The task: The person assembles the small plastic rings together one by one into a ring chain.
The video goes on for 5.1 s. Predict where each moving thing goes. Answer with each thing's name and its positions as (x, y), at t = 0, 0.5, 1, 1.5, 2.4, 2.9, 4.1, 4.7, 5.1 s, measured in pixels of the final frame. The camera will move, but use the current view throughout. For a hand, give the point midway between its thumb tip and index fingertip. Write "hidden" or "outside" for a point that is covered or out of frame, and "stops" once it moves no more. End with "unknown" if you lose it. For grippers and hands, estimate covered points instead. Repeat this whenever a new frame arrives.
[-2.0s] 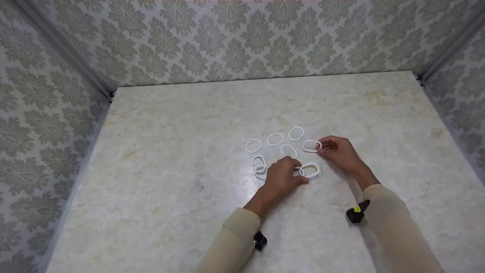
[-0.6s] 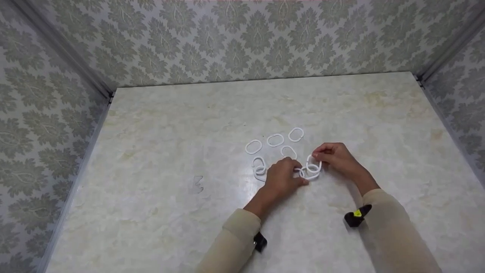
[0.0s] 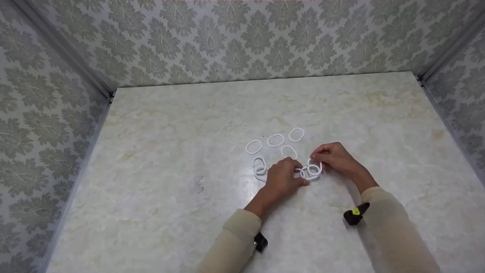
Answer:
right hand: (306, 156) (306, 158) (305, 158) (306, 159) (319, 159) (321, 159) (319, 162) (311, 154) (294, 150)

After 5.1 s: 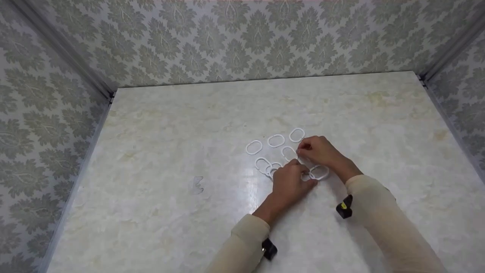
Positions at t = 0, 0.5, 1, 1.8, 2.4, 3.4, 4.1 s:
white plastic ring: (289, 154) (297, 153) (323, 150) (332, 151) (329, 158) stops
right hand: (294, 150) (299, 149) (322, 146) (330, 146) (327, 152) stops

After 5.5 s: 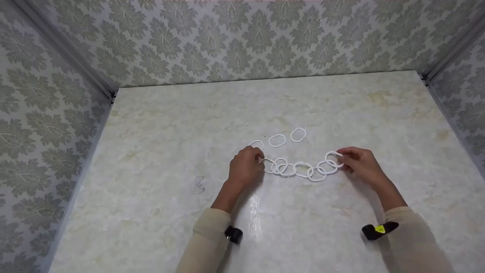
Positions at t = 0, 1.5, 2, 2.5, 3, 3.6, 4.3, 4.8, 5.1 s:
white plastic ring chain: (294, 170) (263, 172) (270, 172) (264, 172) stops
white plastic ring: (327, 168) (308, 168) hidden hidden hidden hidden hidden hidden hidden
white plastic ring: (334, 159) (323, 167) (321, 169) (315, 169) stops
white plastic ring: (277, 140) (277, 140) (277, 140) (277, 140) (277, 140) (274, 142) (292, 150) (318, 149) (318, 150)
white plastic ring: (256, 145) (256, 145) (256, 145) (256, 145) (256, 145) (256, 145) (278, 138) (317, 136) (317, 138)
white plastic ring: (299, 135) (299, 135) (299, 135) (299, 135) (299, 135) (299, 135) (313, 129) (329, 127) (330, 128)
left hand: (259, 159) (296, 166) (309, 169) (305, 169) (307, 172) stops
right hand: (334, 153) (320, 160) (322, 165) (314, 170) (317, 163) (269, 143) (280, 140) (317, 141) (317, 142)

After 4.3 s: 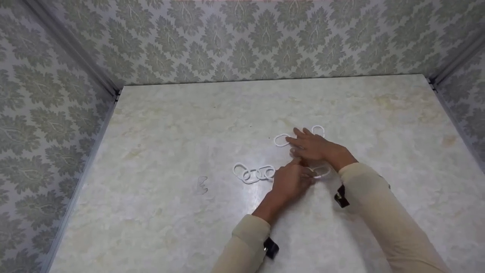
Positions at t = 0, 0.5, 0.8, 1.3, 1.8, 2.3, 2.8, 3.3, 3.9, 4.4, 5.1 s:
white plastic ring: (296, 152) (323, 152) (323, 153) (322, 152) (323, 155) (325, 156) (327, 167) (325, 168) (332, 166) (330, 169) (333, 171)
white plastic ring: (283, 140) (322, 139) (322, 141) (320, 137) stops
white plastic ring: (318, 132) (335, 129) (336, 131) stops
left hand: (310, 176) (311, 176) (311, 176) (311, 175) (311, 175) (311, 174) (311, 175) (311, 175) (307, 175) (318, 165) (321, 169)
right hand: (285, 142) (322, 144) (322, 145) (318, 148) (317, 148) (322, 151) (323, 163) (322, 164) (328, 158) stops

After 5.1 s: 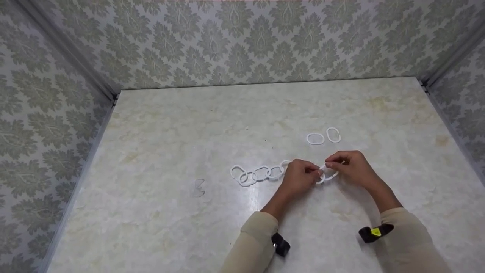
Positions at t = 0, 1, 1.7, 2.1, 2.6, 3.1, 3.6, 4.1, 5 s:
white plastic ring: (315, 139) (316, 140) (333, 158) (334, 159) (336, 155) (336, 161) (341, 163) (341, 164) (340, 173)
right hand: (321, 162) (316, 145) (326, 149) (327, 151) (330, 146) (331, 152) (335, 154) (338, 161) (339, 167)

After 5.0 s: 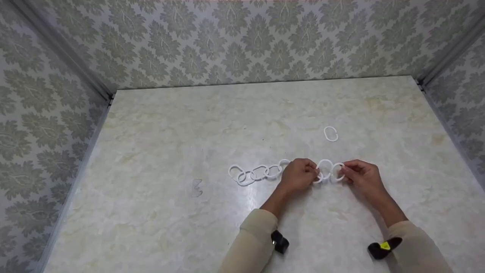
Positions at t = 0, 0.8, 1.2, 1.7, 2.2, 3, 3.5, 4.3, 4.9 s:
white plastic ring: (324, 169) (323, 171) (324, 173) (327, 175) (326, 180) (327, 183) stops
left hand: (313, 170) (312, 172) (312, 173) (316, 173) (321, 167) (325, 169) stops
right hand: (336, 166) (332, 168) (334, 167) (332, 160) (332, 164) (332, 165) (335, 147) (330, 134) (326, 134)

